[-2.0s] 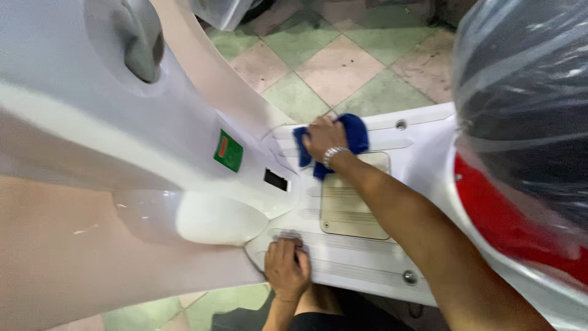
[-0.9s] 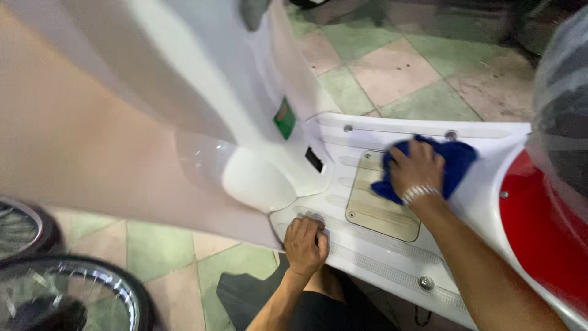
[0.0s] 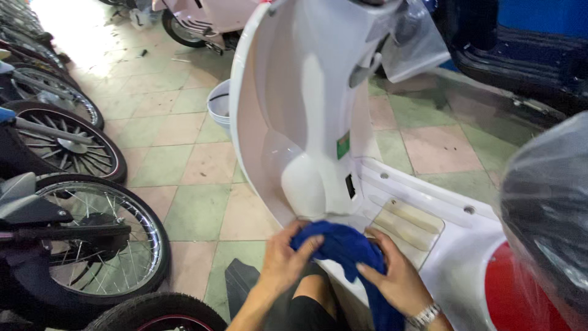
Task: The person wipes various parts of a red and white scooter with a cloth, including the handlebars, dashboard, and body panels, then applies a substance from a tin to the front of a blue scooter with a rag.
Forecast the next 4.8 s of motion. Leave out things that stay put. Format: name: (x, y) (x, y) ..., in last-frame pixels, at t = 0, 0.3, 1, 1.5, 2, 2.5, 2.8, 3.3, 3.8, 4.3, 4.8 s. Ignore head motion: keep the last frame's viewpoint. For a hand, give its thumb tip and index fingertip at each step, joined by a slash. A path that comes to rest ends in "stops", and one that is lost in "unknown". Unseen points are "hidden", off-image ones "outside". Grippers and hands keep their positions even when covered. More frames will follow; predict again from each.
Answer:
blue cloth: (345, 250) (286, 120) (292, 170) (262, 146) (302, 211) (312, 181) (330, 88) (324, 148) (305, 36) (257, 163) (298, 243)
left hand: (319, 240)/(314, 230) (280, 157)/(265, 129) (232, 177)/(228, 165) (243, 174)/(239, 162) (250, 176)/(244, 170) (248, 179)/(242, 171) (248, 175)/(239, 163) (249, 157)/(227, 143) (257, 149)/(221, 126) (202, 155)/(222, 127) (229, 158)/(222, 135)
right hand: (355, 265)/(361, 238) (314, 144)/(325, 134) (300, 181)/(300, 171) (258, 157)/(265, 154) (291, 220)/(299, 221) (317, 170)/(315, 174) (312, 99)/(318, 87) (283, 133)/(271, 107) (267, 25)/(272, 17) (240, 181)/(246, 174) (289, 250)/(296, 242)

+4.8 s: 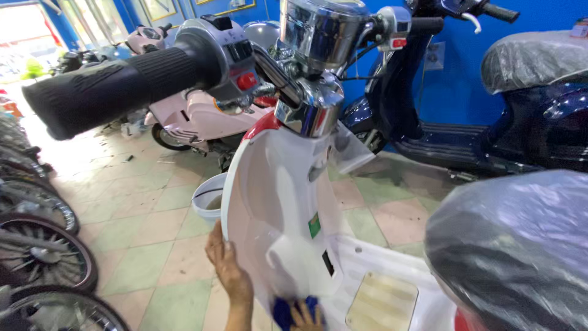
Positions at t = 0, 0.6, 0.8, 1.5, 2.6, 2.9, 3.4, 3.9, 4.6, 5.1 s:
blue cloth: (292, 311) (344, 330) outside outside (404, 249) (409, 238) (388, 143) (311, 62) (344, 74) (331, 69)
chrome scooter handlebar with speedometer: (312, 55) (312, 55) (312, 55) (312, 55) (323, 101) (329, 109) (322, 116) (326, 133) (329, 151) (330, 161)
left hand: (229, 243)/(221, 223) (339, 325)/(334, 328) (362, 311)/(341, 306) (464, 319)/(402, 271) (239, 145)/(235, 159) (249, 140)/(240, 156) (256, 119)/(248, 123) (260, 128)/(253, 131) (254, 126)/(249, 126) (253, 125)/(248, 126)
right hand: (284, 320)/(290, 309) (353, 321)/(352, 317) outside/(367, 324) outside (436, 221)/(421, 234) (442, 216)/(426, 227) (425, 135)/(406, 142) (311, 65)/(314, 55) (337, 71)/(338, 75) (331, 71)/(334, 61)

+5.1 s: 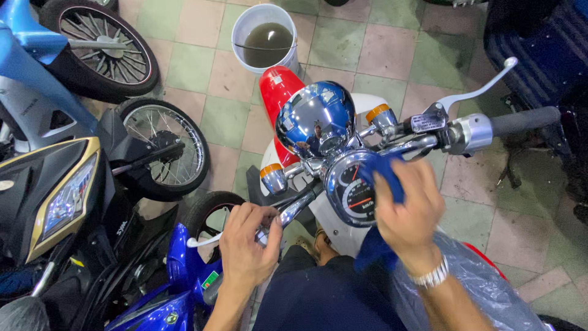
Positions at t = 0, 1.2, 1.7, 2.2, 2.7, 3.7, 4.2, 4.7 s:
blue cloth: (381, 175) (360, 172) (357, 193) (391, 174) (348, 214) (319, 302) (308, 271) (306, 290)
dark grey rubber floor mat: (260, 188) (260, 188) (260, 188) (260, 188) (260, 188) (260, 188) (260, 188) (278, 193)
chrome scooter handlebar with speedometer: (352, 177) (350, 172) (351, 171) (352, 183) (350, 178) (393, 237) stops
left hand: (278, 222)/(274, 217) (281, 221)/(277, 216) (279, 223)/(275, 218) (274, 222)/(271, 219) (273, 219)/(269, 216) (279, 298)/(277, 297) (264, 224)/(256, 224) (254, 219)/(253, 220)
right hand: (380, 176)/(390, 166) (339, 177)/(345, 163) (329, 193)/(332, 178) (397, 164)/(394, 158) (336, 219)/(354, 211) (326, 300)/(326, 295) (318, 276)/(314, 275) (311, 282)/(305, 283)

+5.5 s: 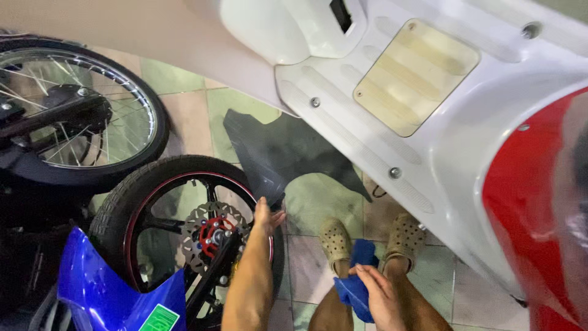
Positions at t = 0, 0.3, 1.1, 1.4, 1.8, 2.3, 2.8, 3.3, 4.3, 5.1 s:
blue cloth: (358, 280) (359, 266) (351, 282) (407, 182) outside outside outside hidden outside outside
left hand: (262, 197)/(262, 200) (277, 201)/(275, 204) outside outside outside/(537, 219) outside/(561, 224) (496, 232)/(466, 219) (456, 175)/(443, 160) (174, 126)/(181, 116) outside
right hand: (360, 269)/(350, 275) (365, 262)/(355, 268) (372, 271)/(368, 285) (496, 111)/(491, 164) unknown

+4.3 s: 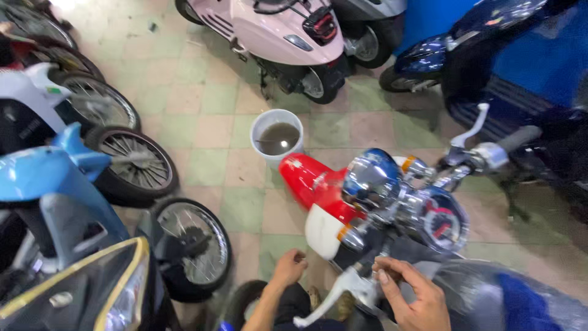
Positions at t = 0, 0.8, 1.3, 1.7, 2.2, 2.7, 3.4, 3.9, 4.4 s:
left hand: (302, 263)/(300, 257) (271, 196)/(275, 194) (240, 128)/(243, 127) (207, 100)/(211, 99) (220, 33)/(226, 34) (287, 70)/(291, 73) (455, 53)/(457, 59) (526, 66)/(526, 71) (573, 69)/(569, 71)
right hand: (379, 278)/(377, 262) (292, 254)/(308, 238) (271, 125)/(279, 124) (213, 65)/(226, 66) (205, 36)/(218, 39) (282, 31)/(292, 36) (513, 6)/(521, 11) (574, 86)/(581, 86) outside

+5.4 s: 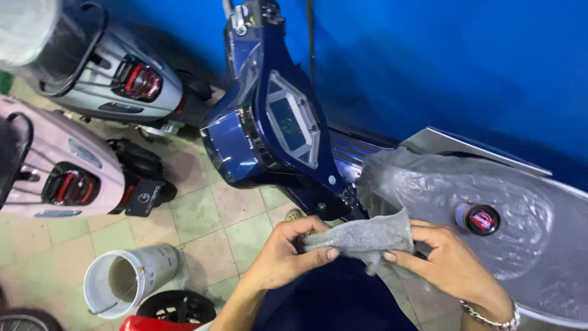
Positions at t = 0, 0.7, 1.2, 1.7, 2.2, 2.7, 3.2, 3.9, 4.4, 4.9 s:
grey rag: (363, 238) (378, 246) (341, 214) (337, 216) (310, 203) (326, 220) (326, 214) stops
left hand: (335, 253)/(331, 244) (367, 268)/(366, 261) (341, 266)/(350, 252) (334, 245)/(331, 239) (287, 218)/(285, 215) (290, 221)/(287, 219) (288, 221)/(286, 220) (291, 222)/(287, 222) (288, 221)/(284, 221) (286, 221)/(283, 222)
right hand: (384, 258)/(382, 236) (398, 221)/(401, 213) (362, 281)/(371, 240) (340, 213)/(340, 211) (311, 206)/(314, 198) (322, 213)/(327, 208) (317, 214)/(321, 207) (315, 216)/(321, 210) (309, 216)/(318, 210) (308, 216)/(316, 210)

